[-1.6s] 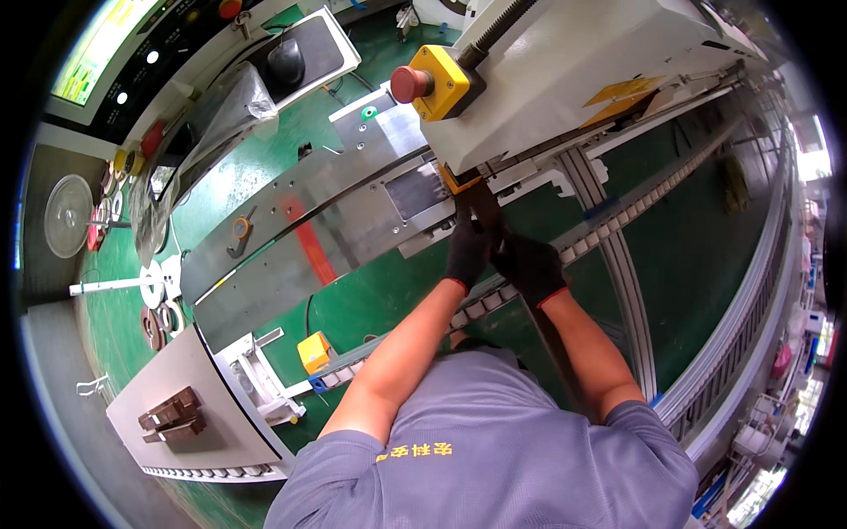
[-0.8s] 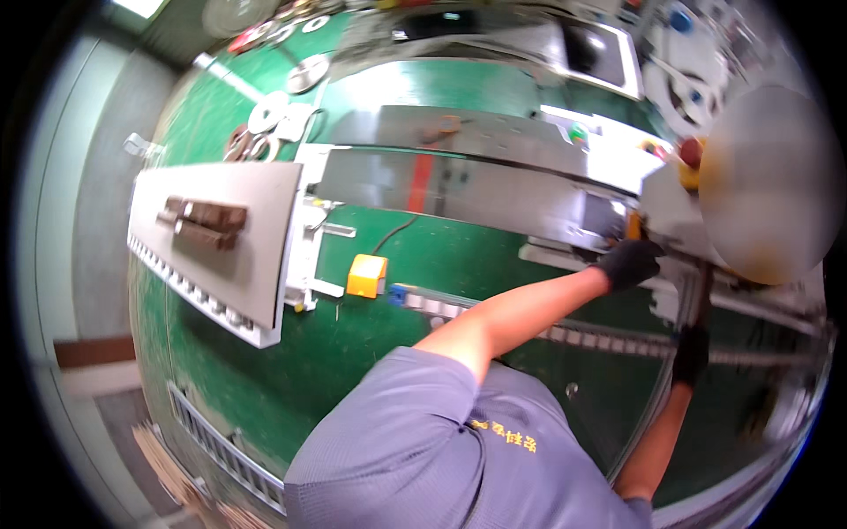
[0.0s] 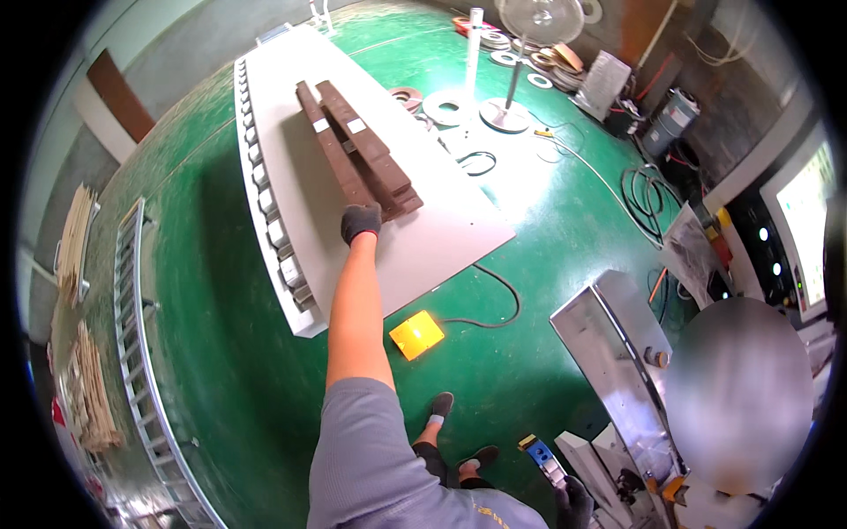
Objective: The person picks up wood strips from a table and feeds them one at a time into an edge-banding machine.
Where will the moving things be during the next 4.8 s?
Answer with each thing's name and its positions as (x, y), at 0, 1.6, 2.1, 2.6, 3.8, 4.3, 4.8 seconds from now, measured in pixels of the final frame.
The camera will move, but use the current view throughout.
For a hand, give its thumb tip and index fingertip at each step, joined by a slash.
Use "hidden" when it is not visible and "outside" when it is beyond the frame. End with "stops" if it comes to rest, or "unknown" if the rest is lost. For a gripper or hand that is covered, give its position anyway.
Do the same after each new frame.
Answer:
brown wood strip: (331, 145) hidden (501, 473) (622, 475) outside outside outside
left hand: (378, 203)/(360, 214) (479, 513)/outside (353, 326)/(368, 316) (604, 416)/(596, 416) (621, 500)/(639, 471) (622, 511)/(642, 483) (647, 509)/(651, 501)
right hand: (561, 491)/(567, 481) (452, 503)/(451, 483) (572, 491)/(594, 451) outside (600, 513)/(611, 509) (606, 524)/(609, 526) outside

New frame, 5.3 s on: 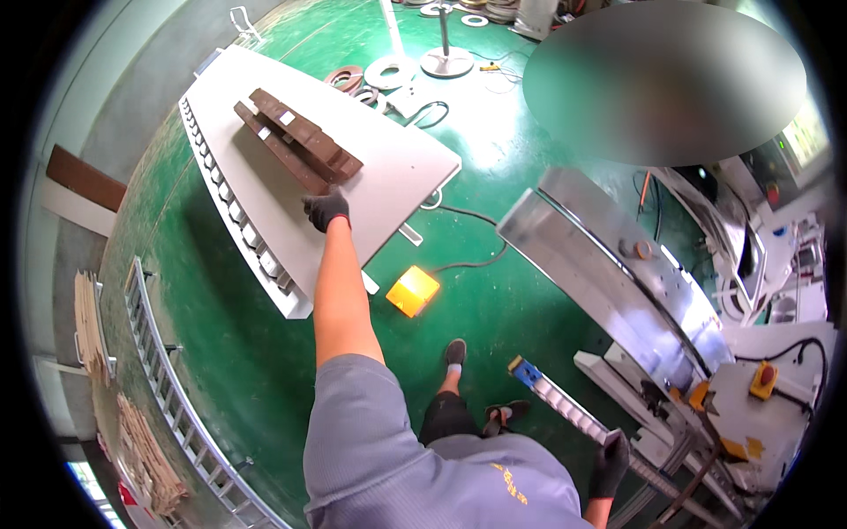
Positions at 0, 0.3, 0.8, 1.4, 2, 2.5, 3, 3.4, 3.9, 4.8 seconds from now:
brown wood strip: (281, 148) (279, 140) (320, 257) (281, 447) (331, 476) (406, 334) (597, 385) (612, 459) (626, 463) (641, 475)
small flat scraper: hidden hidden hidden (330, 407) (393, 398) (545, 366) hidden hidden hidden hidden
left hand: (339, 185)/(307, 198) (340, 185)/(317, 195) (397, 342)/(397, 342) (326, 426)/(284, 435) (395, 421)/(351, 438) (323, 277)/(344, 265) (546, 287)/(549, 286) (626, 421)/(626, 401) (644, 413)/(657, 375) (660, 434)/(673, 400)
right hand: (604, 445)/(616, 434) (586, 424)/(596, 409) (572, 355)/(576, 340) (355, 412)/(289, 379) (378, 409)/(332, 370) (508, 397)/(542, 322) (629, 488)/(658, 485) (549, 493)/(583, 482) (603, 459)/(624, 453) (644, 448)/(648, 448)

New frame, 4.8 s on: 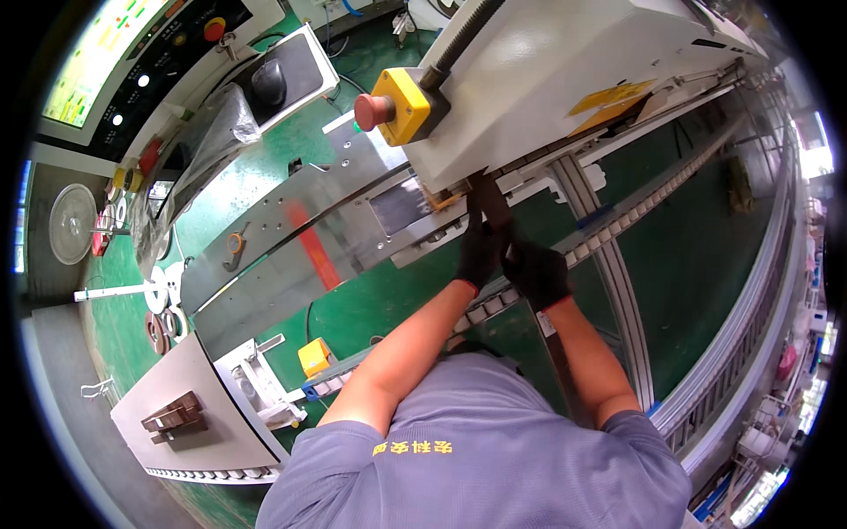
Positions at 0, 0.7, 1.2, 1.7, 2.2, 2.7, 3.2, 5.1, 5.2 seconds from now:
brown wood strip: (532, 288) (613, 215) hidden hidden hidden hidden hidden hidden hidden
brown wood strip: (177, 431) (177, 431) (182, 433) (208, 445) (240, 519) outside outside (455, 326) (458, 324)
small flat scraper: hidden hidden hidden hidden (250, 454) outside (223, 504) hidden hidden
left hand: (505, 227)/(471, 193) (271, 325)/(266, 318) (206, 405)/(212, 423) (263, 422)/(266, 424) (285, 519)/(281, 527) outside (236, 520)/(223, 516) (454, 250)/(424, 214) (456, 249)/(427, 213)
right hand: (507, 260)/(516, 251) (561, 253)/(562, 234) (426, 329)/(411, 307) (377, 343)/(359, 320) (260, 458)/(245, 453) outside (249, 514)/(203, 508) (456, 291)/(467, 273) (460, 289)/(470, 272)

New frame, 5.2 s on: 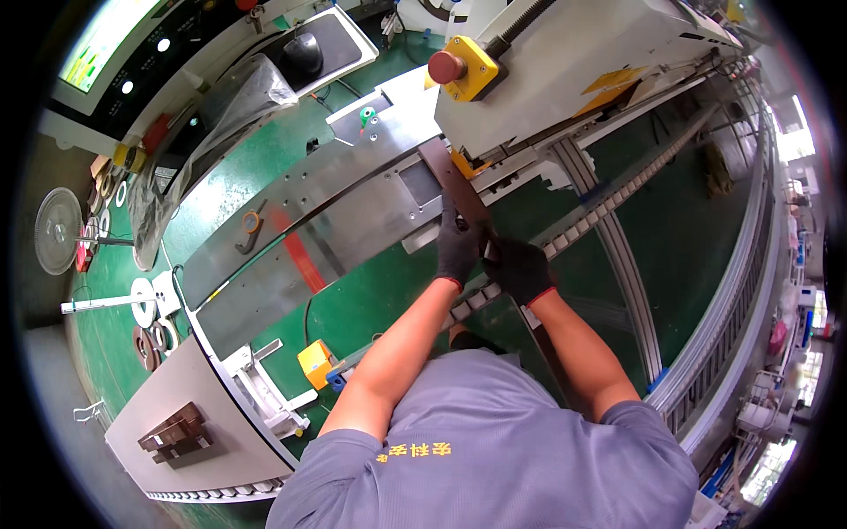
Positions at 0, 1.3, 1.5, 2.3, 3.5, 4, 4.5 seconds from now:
brown wood strip: (511, 275) (620, 249) (620, 249) hidden hidden hidden hidden
brown wood strip: (181, 447) (181, 447) (181, 447) (190, 452) outside outside (285, 409)
small flat scraper: hidden (471, 263) (447, 285) hidden outside (244, 525) hidden
left hand: (479, 223)/(447, 191) (408, 226)/(379, 195) (288, 294)/(255, 280) (228, 421)/(229, 418) outside outside (249, 412)/(254, 392)
right hand: (485, 261)/(492, 245) (477, 271)/(474, 238) (454, 295)/(446, 257) (438, 319)/(415, 289) outside (266, 526)/(221, 528) (430, 321)/(418, 283)

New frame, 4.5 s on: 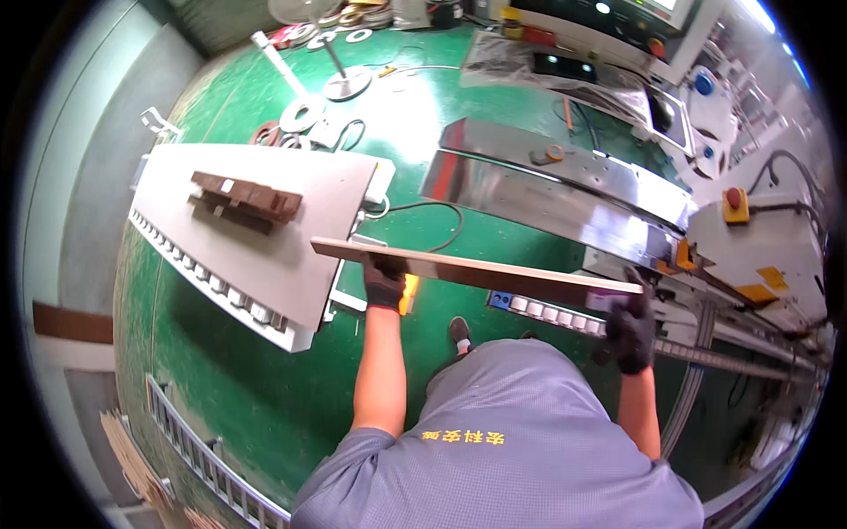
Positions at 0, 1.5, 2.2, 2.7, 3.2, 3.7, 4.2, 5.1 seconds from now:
brown wood strip: (466, 272) (668, 337) (694, 346) (710, 345) hidden hidden hidden hidden
brown wood strip: (230, 214) (230, 214) (230, 214) (230, 214) (230, 214) (230, 214) (231, 234) (263, 388)
left hand: (361, 253)/(381, 246) (649, 300)/(647, 263) (672, 311)/(673, 281) (675, 288)/(677, 277) (284, 229)/(279, 248) (275, 256)/(278, 254) (267, 263)/(270, 262) (309, 379)/(284, 394)
right hand: (616, 316)/(627, 288) (640, 317)/(652, 307) (666, 325)/(672, 323) (695, 340)/(710, 327) (602, 338)/(611, 317) (579, 318)/(580, 300) (570, 305)/(568, 286) (327, 364)/(262, 349)

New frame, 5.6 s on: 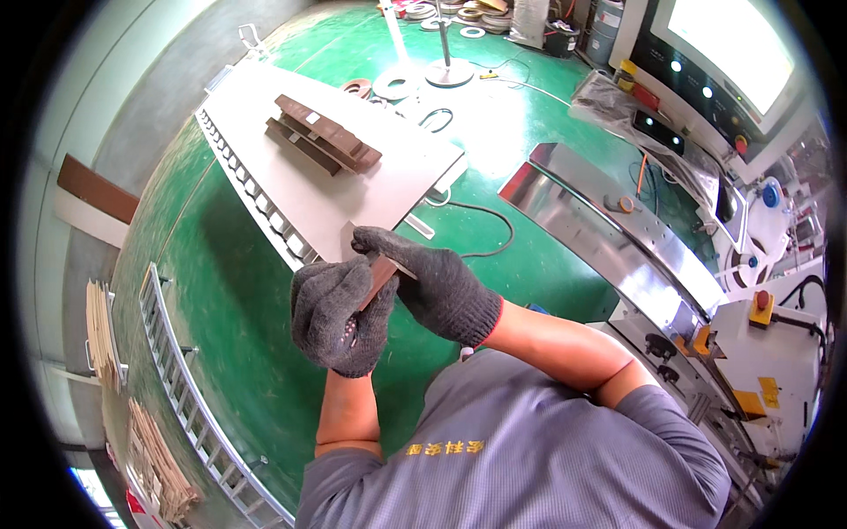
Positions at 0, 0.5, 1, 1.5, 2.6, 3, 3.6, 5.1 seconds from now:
brown wood strip: (367, 262) (420, 236) (411, 239) (441, 226) (634, 398) (645, 394) (655, 417) (706, 480)
small flat scraper: (398, 266) (432, 255) (422, 260) hidden hidden hidden hidden (488, 461)
left hand: (394, 277)/(369, 273) (434, 266)/(415, 261) (428, 271)/(408, 268) (377, 228)/(385, 224) (647, 358)/(654, 321) (649, 357)/(660, 325) (666, 377)/(678, 352) (688, 306)/(694, 295)
right hand: (399, 279)/(362, 233) (425, 272)/(400, 216) (414, 276)/(392, 224) (514, 278)/(521, 239) (594, 423)/(617, 414) (638, 372)/(649, 369) (656, 387)/(659, 390) (488, 454)/(490, 462)

